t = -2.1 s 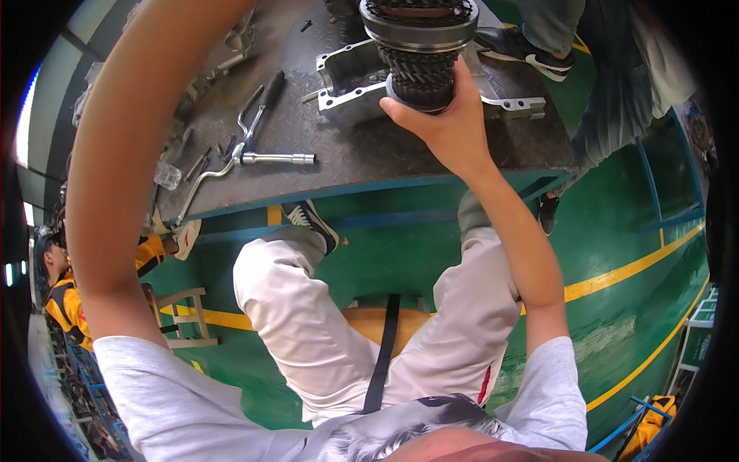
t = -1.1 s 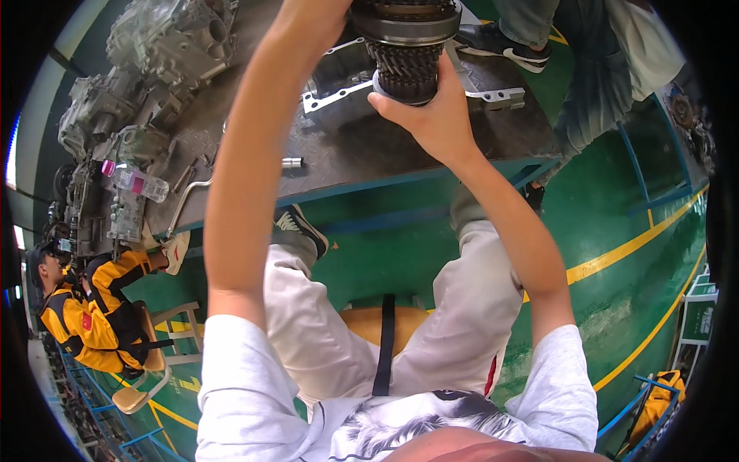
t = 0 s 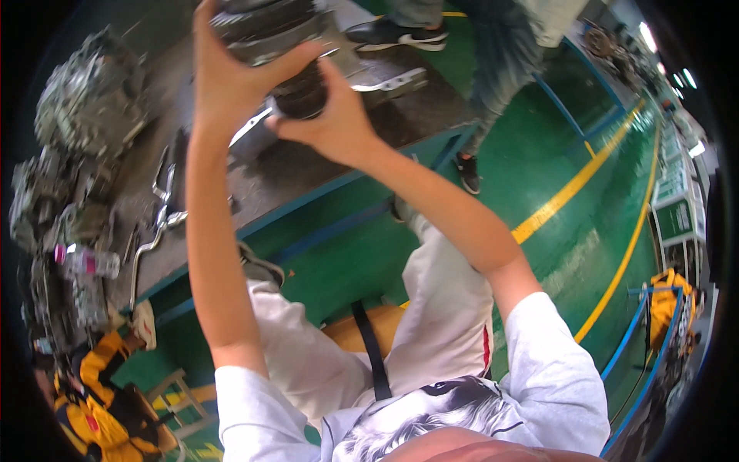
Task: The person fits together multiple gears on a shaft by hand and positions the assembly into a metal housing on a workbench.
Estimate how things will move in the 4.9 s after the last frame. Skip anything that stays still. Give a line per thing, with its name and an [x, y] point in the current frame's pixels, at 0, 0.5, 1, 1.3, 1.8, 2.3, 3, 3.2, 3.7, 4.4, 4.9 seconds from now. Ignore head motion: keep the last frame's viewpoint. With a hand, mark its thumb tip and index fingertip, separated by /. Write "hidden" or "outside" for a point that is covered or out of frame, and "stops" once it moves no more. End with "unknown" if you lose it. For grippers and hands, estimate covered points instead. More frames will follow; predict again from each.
steel gear shaft assembly: [271, 38] [257, 40] [288, 44] [282, 60] [272, 37] [266, 39] [267, 42] [267, 37] [265, 38] [270, 45] [287, 42]
left hand: [308, 43]/outside [290, 49]/outside [327, 34]/outside [319, 25]/outside [309, 21]/outside [302, 24]/outside [315, 33]/outside [317, 28]/outside [278, 36]/outside [290, 58]/outside [307, 61]/[295, 25]
right hand: [272, 130]/[294, 69] [266, 133]/[291, 65] [275, 122]/[294, 74] [270, 125]/[296, 64] [279, 118]/[316, 29] [274, 124]/[321, 15] [274, 121]/[318, 21] [271, 121]/[313, 25] [269, 123]/[313, 28] [267, 124]/[312, 28] [274, 122]/[317, 36]

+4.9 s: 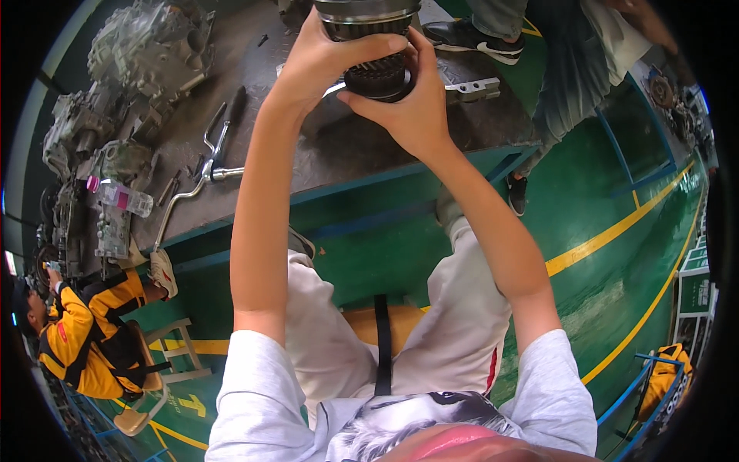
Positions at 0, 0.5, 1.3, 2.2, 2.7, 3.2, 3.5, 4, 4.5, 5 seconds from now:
steel gear shaft assembly: [369, 23] [373, 23] [373, 25] [381, 31] [376, 31] [373, 38] [376, 37] [384, 36] stops
left hand: [389, 46]/[380, 8] [393, 47]/[385, 13] [407, 47]/[394, 4] [412, 51]/[406, 19] [409, 54]/[404, 13] [404, 68]/[403, 19] [408, 66]/[403, 17] [419, 61]/[410, 9] [416, 58]/[403, 8] [418, 57]/[399, 1]
right hand: [343, 99]/[400, 23] [342, 98]/[407, 23] [348, 101]/[386, 64] [348, 92]/[403, 52] [347, 92]/[397, 55] [348, 91]/[394, 56] [349, 90]/[398, 56] [350, 93]/[400, 54] [342, 104]/[398, 45] [351, 110]/[401, 44]

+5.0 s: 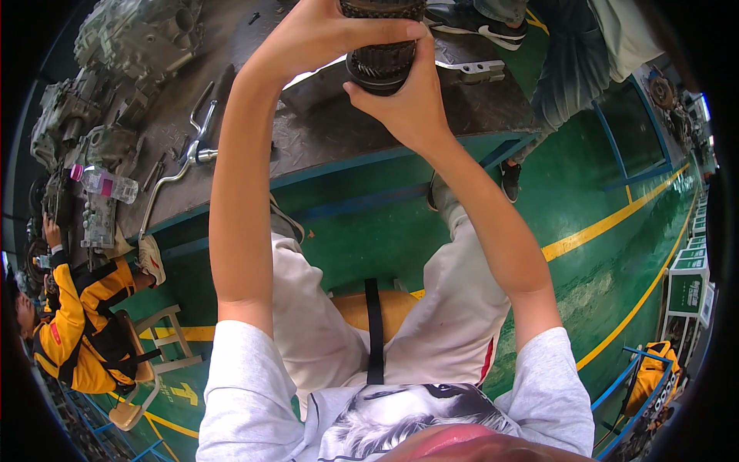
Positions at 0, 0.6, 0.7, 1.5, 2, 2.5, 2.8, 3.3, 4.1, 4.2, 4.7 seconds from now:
steel gear shaft assembly: [382, 9] [389, 13] [393, 14] [387, 11] [392, 13] [398, 14] [398, 13] [389, 11] [388, 2] [395, 1] [401, 4]
left hand: [422, 32]/outside [423, 36]/outside [419, 42]/outside [416, 36]/outside [418, 34]/outside [423, 41]/outside [424, 41]/outside [416, 39]/outside [404, 43]/outside [404, 48]/outside [409, 54]/outside
right hand: [345, 88]/[401, 21] [351, 88]/[404, 17] [355, 90]/[403, 24] [352, 89]/[394, 26] [354, 84]/[391, 32] [355, 85]/[392, 32] [352, 83]/[392, 31] [348, 84]/[394, 24] [351, 85]/[383, 38] [353, 86]/[387, 39] [355, 88]/[392, 35]

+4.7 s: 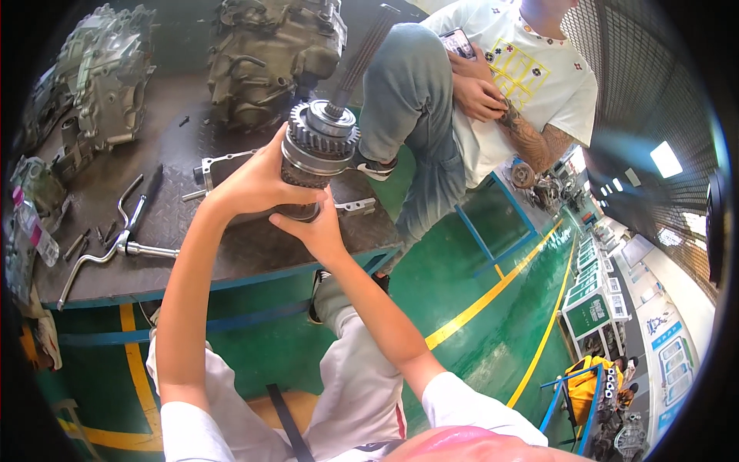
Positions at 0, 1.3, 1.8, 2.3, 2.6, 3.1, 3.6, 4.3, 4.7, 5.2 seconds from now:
right hand: [271, 218]/[301, 177] [289, 229]/[303, 175] stops

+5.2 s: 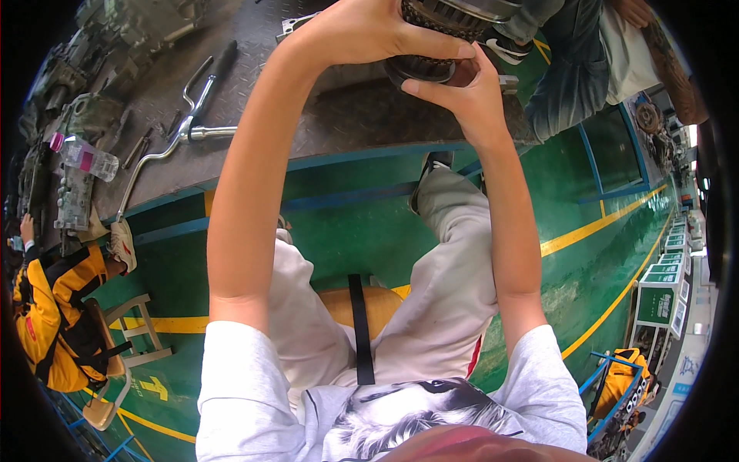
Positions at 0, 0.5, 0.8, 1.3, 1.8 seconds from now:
left hand: [467, 54]/outside [457, 52]/outside [461, 56]/outside [462, 58]/outside [439, 53]/[443, 8]

